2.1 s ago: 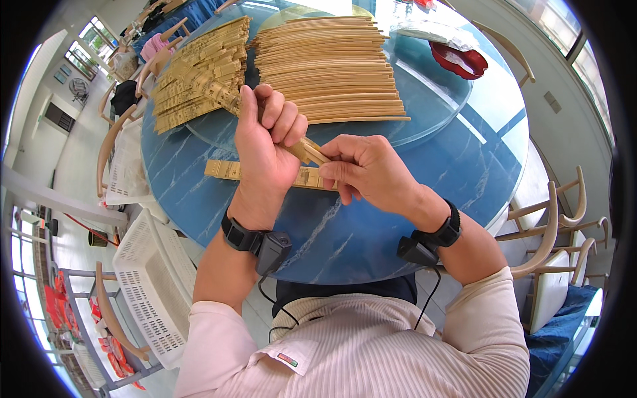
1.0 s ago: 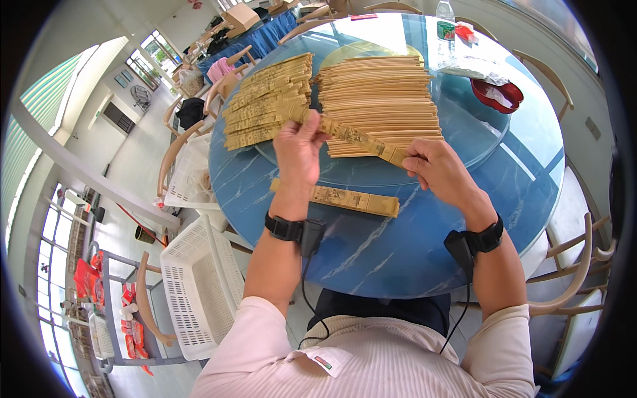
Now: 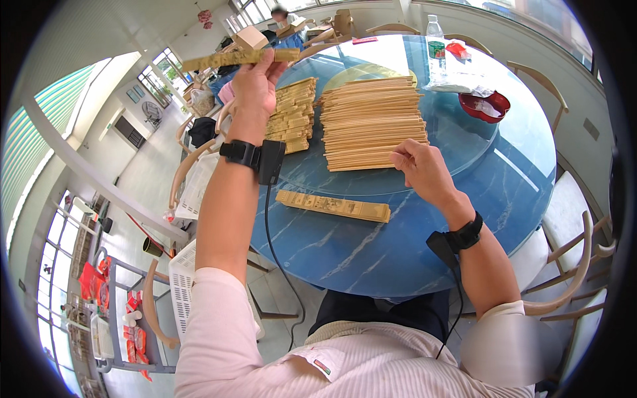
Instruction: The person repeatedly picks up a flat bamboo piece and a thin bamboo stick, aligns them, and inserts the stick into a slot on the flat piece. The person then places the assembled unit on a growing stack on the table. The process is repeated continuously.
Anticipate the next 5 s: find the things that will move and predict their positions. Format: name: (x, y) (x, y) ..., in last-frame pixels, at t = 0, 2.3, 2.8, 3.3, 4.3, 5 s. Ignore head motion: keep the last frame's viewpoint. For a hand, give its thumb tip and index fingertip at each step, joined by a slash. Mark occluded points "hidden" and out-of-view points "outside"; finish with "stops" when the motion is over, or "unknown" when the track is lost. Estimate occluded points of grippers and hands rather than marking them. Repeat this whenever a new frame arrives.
right hand: (395, 156)/(401, 161) (434, 139)/(433, 141) (430, 134)/(428, 131) (405, 173)/(404, 169) (405, 165)/(405, 161) (403, 165)/(402, 160)

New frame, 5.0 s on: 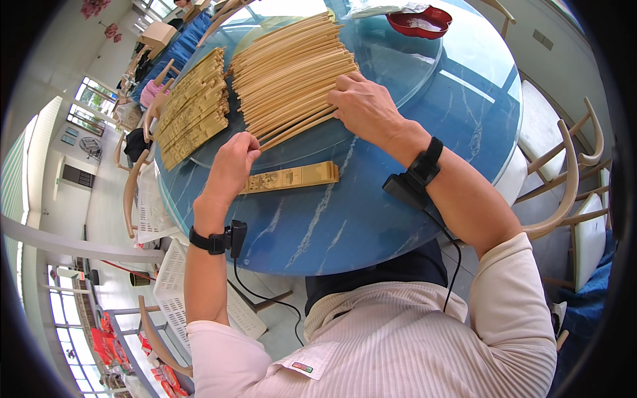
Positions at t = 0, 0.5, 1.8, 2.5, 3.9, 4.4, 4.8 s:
pair of bamboo chopsticks: (297, 129) (313, 111) (348, 83) (339, 114) (321, 119) (311, 123) (314, 128)
printed tan chopstick sleeve: (279, 179) (279, 179) (278, 177) (273, 133) (209, 123) (213, 118) (213, 112)
left hand: (256, 152)/(252, 146) (250, 133)/(247, 133) (306, 191)/(303, 160) (303, 150)/(283, 113) (232, 125)/(230, 106) (243, 119)/(240, 108) (249, 119)/(247, 109)
right hand: (339, 108)/(336, 103) (316, 116)/(315, 106) (335, 54)/(338, 77) (307, 122)/(316, 116) (320, 125)/(324, 114) (314, 126)/(318, 123) (311, 119)/(321, 137)

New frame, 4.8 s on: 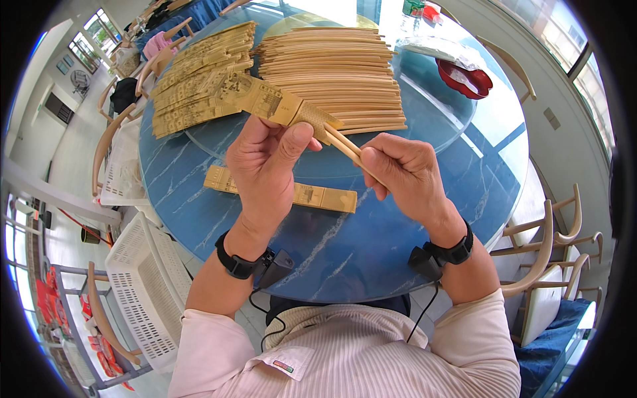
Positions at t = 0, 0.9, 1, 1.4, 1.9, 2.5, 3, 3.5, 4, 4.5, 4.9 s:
pair of bamboo chopsticks: (360, 157) (327, 157) (324, 157) (312, 157) (294, 146) (326, 172) hidden hidden hidden hidden hidden
printed tan chopstick sleeve: (257, 98) (271, 129) (242, 121) (205, 120) (207, 123) (245, 126) (282, 101) (297, 95) (275, 113) (281, 112) (295, 102)
left hand: (305, 127)/(301, 112) (301, 121)/(332, 127) (249, 107)/(284, 118) (193, 99)/(215, 115) (192, 102)/(212, 116) (232, 104)/(255, 122) (302, 96)/(317, 114) (341, 115)/(332, 109) (220, 92)/(224, 102) (213, 98)/(225, 103) (228, 89)/(241, 97)
right hand: (364, 149)/(362, 168) (351, 163)/(349, 125) (341, 167)/(341, 138) (340, 172)/(336, 168) (348, 164)/(339, 154) (336, 173)/(328, 168) (362, 154)/(354, 156) (372, 128)/(373, 139) (363, 139)/(369, 150) (375, 129)/(381, 142) (397, 113)/(397, 124)

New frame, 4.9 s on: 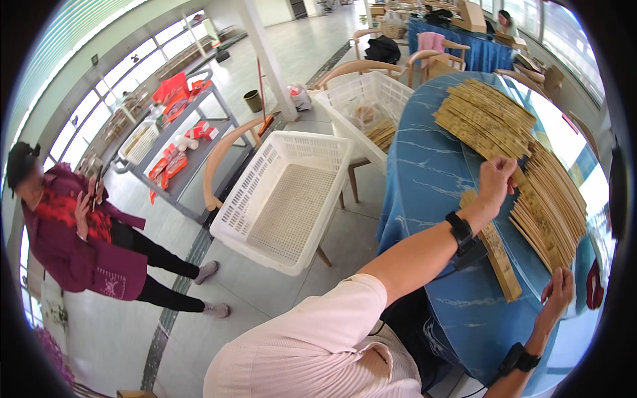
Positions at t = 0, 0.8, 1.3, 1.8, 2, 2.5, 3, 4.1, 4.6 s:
printed tan chopstick sleeve: (533, 207) (539, 207) (537, 201) (539, 201) (541, 195) (507, 86) hidden hidden hidden
pair of bamboo chopsticks: hidden hidden hidden hidden hidden hidden (532, 242) (538, 251) (543, 259)
left hand: (514, 157)/(515, 171) (520, 156)/(519, 169) (545, 205)/(541, 210) (549, 243)/(543, 248) (551, 232)/(547, 238) (526, 108)/(525, 119) (508, 152)/(506, 155) (505, 215)/(508, 208) (499, 218)/(499, 210)
right hand: (561, 269)/(555, 275) (565, 271)/(558, 276) (554, 269)/(548, 277) (545, 265)/(541, 273) (549, 263)/(544, 266) (555, 261)/(547, 266) (560, 261)/(551, 266) (572, 261)/(564, 264) (572, 261)/(564, 264)

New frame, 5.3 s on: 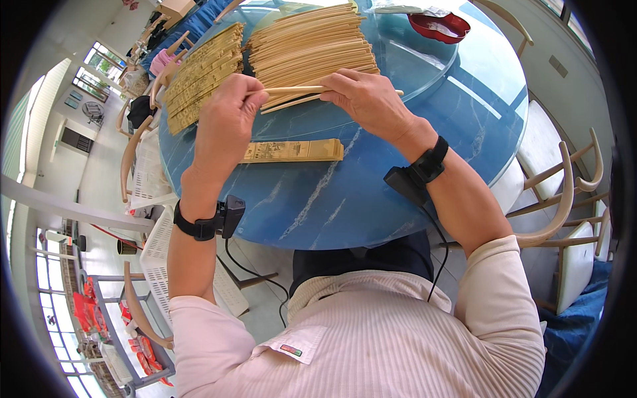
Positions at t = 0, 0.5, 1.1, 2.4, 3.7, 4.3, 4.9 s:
pair of bamboo chopsticks: (318, 90) (338, 69) (383, 54) (418, 30) (439, 42) (430, 38) (380, 50)
single bamboo chopstick: (304, 99) (304, 99) (304, 99) (350, 124) outside hidden hidden
left hand: (262, 95)/(255, 89) (300, 142)/(300, 132) (315, 131)/(310, 122) (411, 149)/(416, 144) (331, 9)/outside (287, 129)/(290, 111) (300, 162)/(303, 137)
right hand: (321, 98)/(327, 87) (329, 72)/(338, 87) (360, 53)/(367, 63) (403, 29)/(405, 38) (426, 34)/(423, 41) (423, 25)/(414, 36) (368, 41)/(366, 56)

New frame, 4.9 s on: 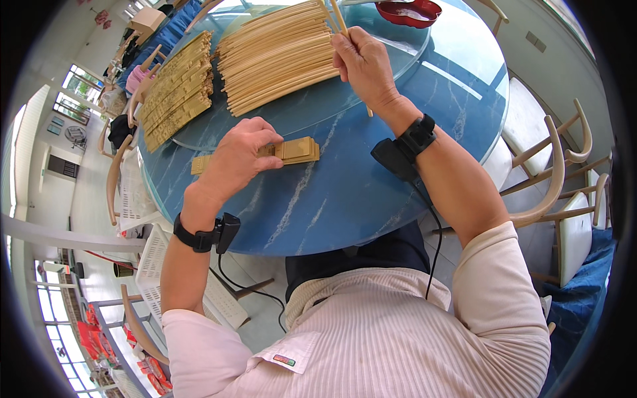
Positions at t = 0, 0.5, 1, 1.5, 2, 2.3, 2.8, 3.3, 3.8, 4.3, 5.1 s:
pair of bamboo chopsticks: (348, 42) (341, 52) (378, 25) (380, 24) (329, 67) (335, 65) (325, 62) (323, 79) (325, 85) (323, 89) (293, 116)
printed tan chopstick sleeve: (259, 155) (255, 155) (259, 138) (258, 131) (259, 105) (266, 98) (250, 83) (188, 97) (183, 93) (220, 80) (171, 64)
printed tan chopstick sleeve: hidden hidden hidden (264, 140) (235, 145) stops
left hand: (278, 166)/(279, 140) (282, 160)/(280, 140) (288, 132)/(280, 122) (286, 129)/(277, 117) (277, 120)/(268, 97) (279, 103)/(270, 77) (275, 80)/(284, 79) (208, 92)/(208, 79) (204, 91)/(208, 84) (263, 84)/(265, 90) (203, 90)/(213, 89)
right hand: (336, 34)/(336, 49) (330, 44)/(332, 58) (374, 15)/(363, 24) (377, 12)/(366, 21) (304, 62)/(315, 77) (304, 75)/(311, 70) (302, 66)/(313, 66) (305, 86)/(326, 81) (307, 90)/(324, 89) (303, 90)/(311, 92) (292, 134)/(292, 146)

